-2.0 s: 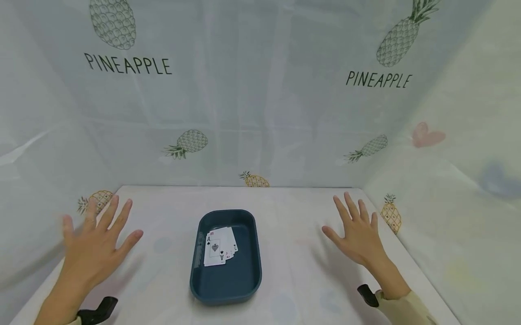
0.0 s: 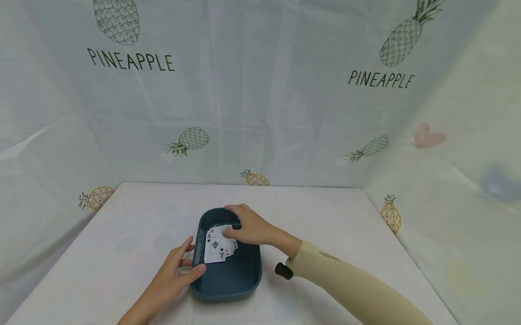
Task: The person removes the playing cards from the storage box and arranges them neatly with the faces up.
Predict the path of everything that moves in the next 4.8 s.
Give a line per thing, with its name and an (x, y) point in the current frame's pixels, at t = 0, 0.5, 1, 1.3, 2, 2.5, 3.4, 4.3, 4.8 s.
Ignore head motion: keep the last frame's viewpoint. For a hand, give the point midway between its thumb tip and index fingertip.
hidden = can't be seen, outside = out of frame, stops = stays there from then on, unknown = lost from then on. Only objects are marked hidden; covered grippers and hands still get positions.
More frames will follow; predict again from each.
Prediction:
ace of spades playing card: (215, 245) (215, 245) (215, 244) (216, 245) (217, 243) (217, 243) (216, 244) (218, 242) (222, 235)
right hand: (223, 222) (213, 236) (214, 243) (214, 247) (215, 247) (216, 246) (216, 247) (217, 247) (221, 239)

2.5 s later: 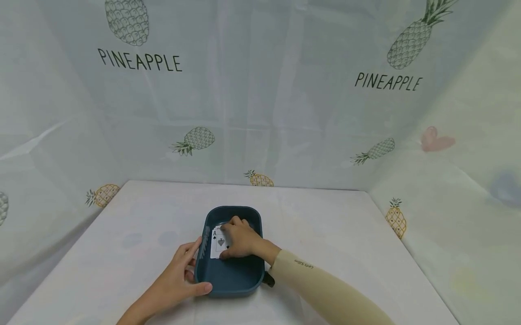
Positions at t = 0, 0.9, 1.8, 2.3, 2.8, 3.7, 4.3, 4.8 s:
ace of spades playing card: (221, 242) (220, 244) (221, 241) (226, 235) (238, 229) (279, 230) (285, 234) (284, 233)
right hand: (219, 246) (219, 247) (221, 247) (224, 239) (237, 234) (280, 234) (287, 238) (285, 238)

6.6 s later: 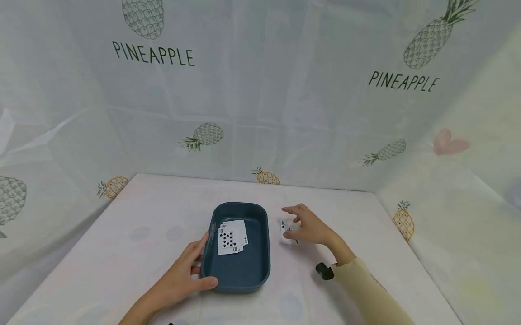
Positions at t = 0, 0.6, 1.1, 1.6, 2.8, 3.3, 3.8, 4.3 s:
ten of spades playing card: (228, 239) (228, 239) (228, 239) (228, 239) (229, 239) (229, 239) (228, 237) (238, 231)
right hand: (284, 225) (250, 225) (235, 230) (229, 233) (229, 243) (228, 240) (228, 239) (238, 235)

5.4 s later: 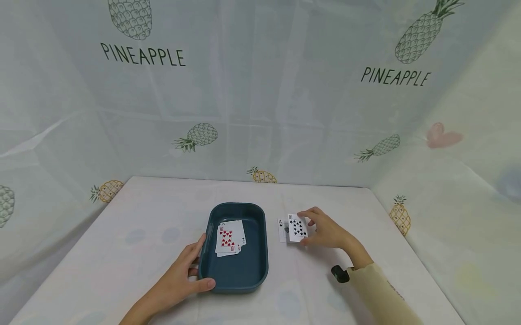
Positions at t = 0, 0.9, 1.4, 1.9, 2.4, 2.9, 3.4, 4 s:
right hand: (301, 231) (308, 234) (308, 234) (307, 235) (307, 235) (307, 235) (307, 235) (289, 220)

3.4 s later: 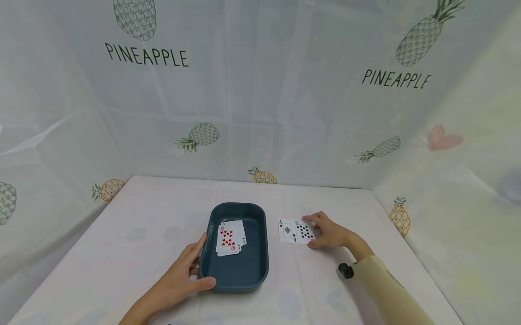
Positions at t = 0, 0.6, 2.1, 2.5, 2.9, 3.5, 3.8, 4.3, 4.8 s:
right hand: (307, 235) (290, 220) (226, 234) (224, 237) (222, 242) (223, 242) stops

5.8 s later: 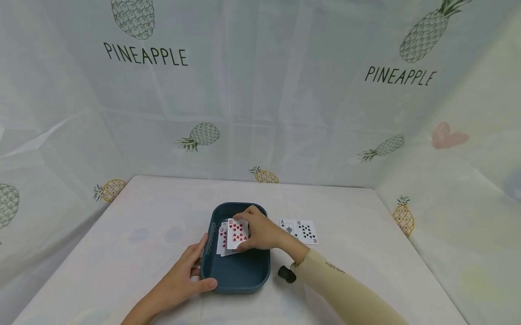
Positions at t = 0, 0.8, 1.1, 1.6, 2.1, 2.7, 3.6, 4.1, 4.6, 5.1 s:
ten of hearts playing card: (237, 233) (246, 227) (252, 223) (270, 221) (292, 222) (320, 226) (326, 232) stops
right hand: (235, 236) (243, 230) (251, 227) (269, 225) (292, 225) (320, 230) (327, 235) stops

